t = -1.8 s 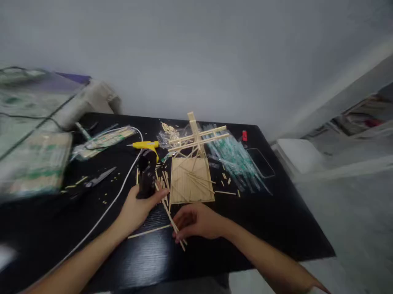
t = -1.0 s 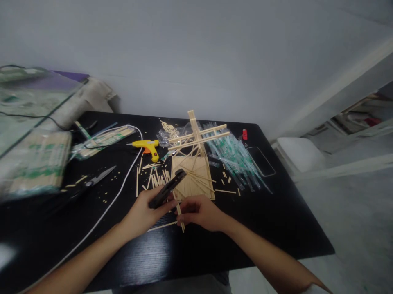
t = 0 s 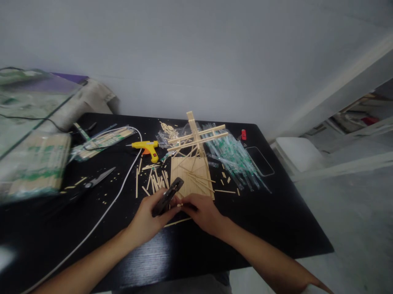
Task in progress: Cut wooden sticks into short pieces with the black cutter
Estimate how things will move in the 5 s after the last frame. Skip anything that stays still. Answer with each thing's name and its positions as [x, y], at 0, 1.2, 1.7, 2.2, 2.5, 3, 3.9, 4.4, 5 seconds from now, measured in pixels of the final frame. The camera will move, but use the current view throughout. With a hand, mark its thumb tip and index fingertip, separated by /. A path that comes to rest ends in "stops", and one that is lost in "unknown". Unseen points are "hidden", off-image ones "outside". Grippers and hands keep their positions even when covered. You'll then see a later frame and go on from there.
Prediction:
black cutter: [168, 196] [161, 195] [158, 205] [162, 205] [164, 205] [165, 206] [166, 205] [163, 188] [172, 192]
bunch of thin wooden sticks: [179, 204] [179, 197] [176, 201] [178, 200] [176, 200] [175, 200] [175, 199] [183, 194] [186, 205]
left hand: [179, 206]/[176, 203] [154, 204]/[161, 192] [136, 212]/[146, 197] [142, 211]/[149, 198] [145, 211]/[152, 199] [146, 212]/[153, 198] [133, 211]/[149, 204] [146, 192]/[154, 182] [168, 193]/[161, 202]
right hand: [179, 207]/[177, 205] [176, 210]/[179, 197] [177, 210]/[177, 197] [180, 208]/[178, 198] [180, 206]/[179, 200] [180, 205]/[179, 201] [180, 207]/[181, 201] [187, 190]/[190, 187] [190, 189]/[191, 190]

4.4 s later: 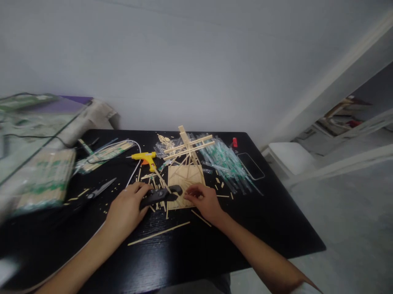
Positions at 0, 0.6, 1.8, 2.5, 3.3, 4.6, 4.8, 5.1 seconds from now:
black cutter: [161, 196] [169, 199] [169, 208] [171, 213] [172, 210] [165, 194] [161, 195] [164, 212]
bunch of thin wooden sticks: [179, 200] [183, 212] [182, 212] [184, 220] [184, 220] [185, 219] [185, 224] [191, 238]
left hand: [145, 201]/[153, 191] [165, 199]/[159, 209] [165, 211]/[162, 204] [165, 216]/[161, 213] [168, 210]/[158, 216] [161, 195]/[149, 208] [161, 199]/[153, 202] [159, 214]/[171, 202]
right hand: [183, 196]/[186, 193] [187, 196]/[188, 197] [183, 221]/[183, 220] [185, 228]/[181, 228] [180, 226]/[176, 200] [180, 217]/[176, 203] [179, 220]/[174, 211] [184, 239]/[175, 230]

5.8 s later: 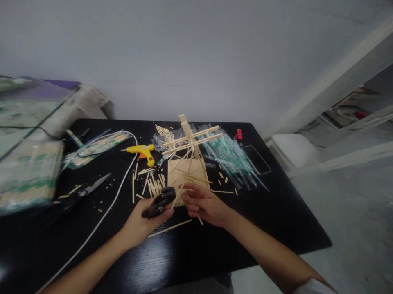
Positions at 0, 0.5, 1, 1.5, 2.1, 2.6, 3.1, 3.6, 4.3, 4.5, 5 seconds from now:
black cutter: [160, 203] [168, 206] [169, 194] stops
bunch of thin wooden sticks: [186, 196] [181, 215] [190, 211] [192, 210] [191, 209] [191, 209] [193, 208] stops
left hand: [171, 209]/[166, 216] [173, 211]/[172, 217] [154, 199]/[160, 188] [156, 202]/[158, 193] [155, 204]/[154, 204] [157, 202]/[159, 193] [157, 202]/[159, 192] [157, 202]/[159, 192] [156, 202]/[157, 196] [157, 202]/[158, 194] [156, 203]/[156, 201]
right hand: [187, 203]/[182, 187] [184, 202]/[184, 206] [184, 201]/[182, 198] [183, 200]/[184, 203] [183, 200]/[184, 207] [184, 199]/[184, 204] stops

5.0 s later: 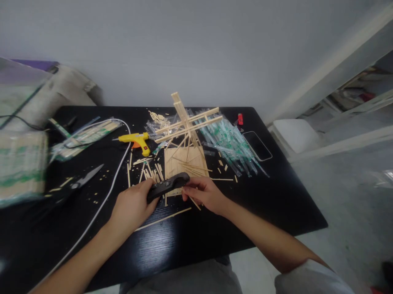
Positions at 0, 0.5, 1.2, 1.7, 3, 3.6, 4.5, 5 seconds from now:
black cutter: [168, 185] [161, 199] [149, 216] [141, 181] [161, 184] [164, 183] [169, 188] [169, 188]
bunch of thin wooden sticks: [192, 199] [187, 203] [183, 193] [187, 202] [183, 188] [187, 196] [188, 200] [188, 199]
left hand: [154, 193]/[154, 191] [164, 202]/[166, 202] [163, 203]/[166, 201] [163, 190]/[156, 197] [151, 190]/[150, 187] [150, 191]/[150, 186] [151, 195]/[154, 186] [151, 196]/[155, 189]
right hand: [182, 189]/[181, 193] [181, 191]/[175, 178] [178, 187]/[182, 190] [180, 208]/[168, 188] [182, 193]/[186, 192] [185, 185]/[182, 189] [181, 193]/[184, 189] [181, 191]/[184, 189]

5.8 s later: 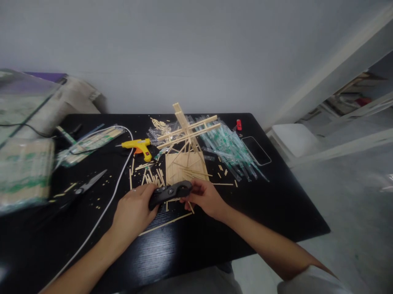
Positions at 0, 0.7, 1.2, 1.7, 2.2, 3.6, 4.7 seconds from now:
black cutter: [170, 193] [170, 193] [150, 178] [177, 192] [176, 191] [175, 195] [165, 202]
bunch of thin wooden sticks: [190, 204] [189, 204] [188, 202] [181, 205] [178, 200] [183, 198] [176, 196]
left hand: [152, 200]/[156, 192] [151, 202]/[156, 194] [158, 186]/[154, 193] [173, 198]/[174, 200] [174, 198]/[175, 196] [177, 201]/[175, 194] [148, 209]/[154, 192]
right hand: [181, 199]/[186, 193] [181, 198]/[186, 193] [181, 195]/[179, 186] [175, 205]/[175, 199] [174, 203]/[175, 198] [176, 204]/[174, 194] [181, 200]/[174, 189]

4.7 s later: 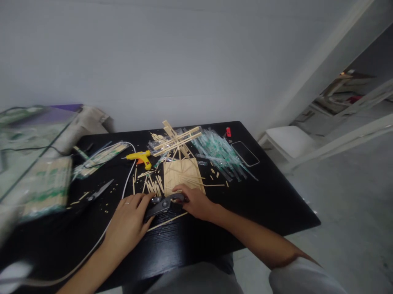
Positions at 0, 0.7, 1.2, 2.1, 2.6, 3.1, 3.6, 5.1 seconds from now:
black cutter: [164, 204] [165, 207] [165, 205] [165, 202] [164, 184] [167, 195] [169, 196] [177, 221]
bunch of thin wooden sticks: [174, 198] [174, 200] [175, 199] [173, 196] [184, 183] [178, 197] [178, 198] [184, 186]
left hand: [149, 210]/[154, 196] [152, 212]/[153, 199] [154, 215]/[151, 202] [140, 216]/[148, 210] [159, 188]/[154, 184] [162, 197]/[158, 198] [164, 199]/[156, 206] [173, 230]/[164, 219]
right hand: [178, 203]/[172, 192] [178, 202]/[172, 194] [177, 203]/[173, 194] [174, 207]/[173, 193] [186, 188]/[183, 182] [175, 195]/[177, 201] [173, 200]/[177, 203] [183, 189]/[178, 179]

